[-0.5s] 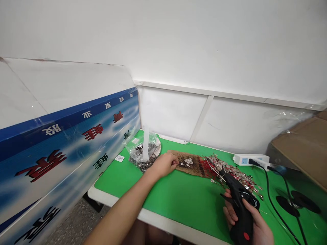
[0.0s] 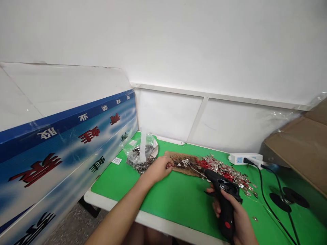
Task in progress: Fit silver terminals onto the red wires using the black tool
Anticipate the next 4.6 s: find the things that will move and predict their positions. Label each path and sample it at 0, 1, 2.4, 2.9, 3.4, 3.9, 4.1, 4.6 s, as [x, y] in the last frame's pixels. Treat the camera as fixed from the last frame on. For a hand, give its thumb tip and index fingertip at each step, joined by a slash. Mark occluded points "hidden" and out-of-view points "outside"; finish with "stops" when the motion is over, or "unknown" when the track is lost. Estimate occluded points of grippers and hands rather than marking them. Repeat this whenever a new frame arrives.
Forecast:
black soldering gun: [223, 189] [212, 184] [212, 183] [212, 183] [212, 183] [213, 184] [213, 184] [217, 184]
right hand: [221, 189]/[210, 188] [208, 183]/[200, 188] [206, 183]/[201, 189] [206, 183]/[202, 187] [207, 182]/[201, 191] [207, 182]/[201, 184] [207, 182]/[200, 185] [214, 183]/[204, 184]

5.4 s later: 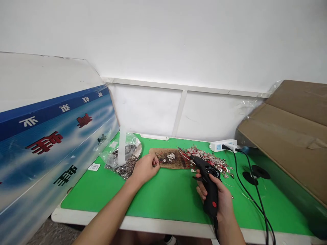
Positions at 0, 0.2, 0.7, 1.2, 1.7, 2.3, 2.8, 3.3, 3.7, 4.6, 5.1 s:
black soldering gun: [207, 174] [210, 173] [219, 174] [222, 176] [217, 173] [215, 173] stops
left hand: [156, 165]/[157, 165] [156, 165]/[157, 165] [166, 159]/[166, 161] [174, 148]/[171, 148] [167, 155]/[169, 153] [168, 156]/[170, 156] [168, 157]/[168, 155] [165, 157]/[167, 157] [163, 160]/[166, 159] [161, 153]/[160, 154] [156, 155]/[155, 156]
right hand: [209, 174]/[198, 170] [214, 174]/[203, 169] [223, 176]/[212, 170] [224, 178]/[214, 173] [219, 175]/[210, 170] [217, 175]/[208, 170] stops

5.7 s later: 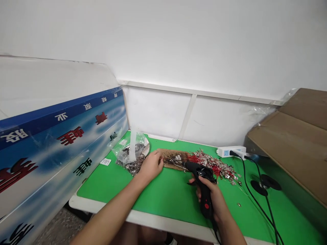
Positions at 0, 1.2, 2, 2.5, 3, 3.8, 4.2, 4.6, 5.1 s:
black soldering gun: [203, 176] [201, 178] [202, 176] [202, 176] [203, 175] [203, 175] [208, 178] [209, 178] [212, 174]
right hand: [199, 175]/[191, 180] [197, 176]/[191, 181] [197, 176]/[194, 179] [197, 176]/[192, 180] [198, 174]/[192, 177] [201, 175]/[194, 175] [207, 176]/[198, 175] [208, 176]/[199, 174] [216, 179]/[204, 176]

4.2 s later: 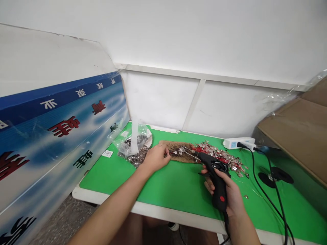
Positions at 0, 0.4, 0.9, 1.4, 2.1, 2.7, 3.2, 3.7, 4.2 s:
black soldering gun: [216, 170] [217, 170] [219, 166] [225, 168] [235, 170] [236, 170] [237, 169] [231, 168] [228, 168]
left hand: [168, 155]/[167, 155] [167, 155]/[167, 155] [166, 156]/[166, 155] [166, 156]/[166, 155] [167, 155]/[167, 155] [168, 155]/[168, 155] [188, 150]/[186, 150] [176, 151]/[172, 150] [156, 158]/[156, 159]
right hand: [214, 168]/[205, 167] [215, 168]/[205, 166] [224, 171]/[210, 168] unknown

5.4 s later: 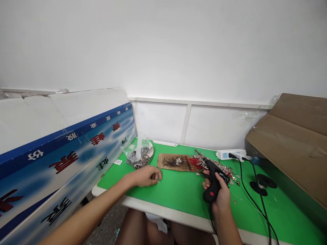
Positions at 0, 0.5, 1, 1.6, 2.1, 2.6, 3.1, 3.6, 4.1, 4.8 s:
black soldering gun: [214, 172] [214, 173] [214, 173] [214, 171] [212, 171] [212, 173] [214, 174] [214, 174] [209, 172] [183, 166]
scorched brown cardboard strip: [177, 163] [177, 163] [177, 163] [177, 163] [177, 162] [175, 163] [175, 163] [172, 164] [172, 164] [165, 161]
left hand: [156, 183]/[161, 181] [156, 183]/[160, 181] [163, 180]/[165, 178] [174, 160]/[175, 158] [180, 170]/[175, 153] [175, 162]/[174, 158] [170, 160]/[172, 159] [174, 169]/[169, 154] [172, 165]/[169, 154] [180, 174]/[179, 169]
right hand: [215, 173]/[208, 171] [216, 173]/[208, 171] [216, 173]/[208, 172] [216, 172]/[208, 170] [215, 171]/[207, 169] [215, 172]/[207, 169] [218, 173]/[207, 170] [219, 177]/[209, 172] [213, 176]/[205, 171] [184, 169]/[183, 164]

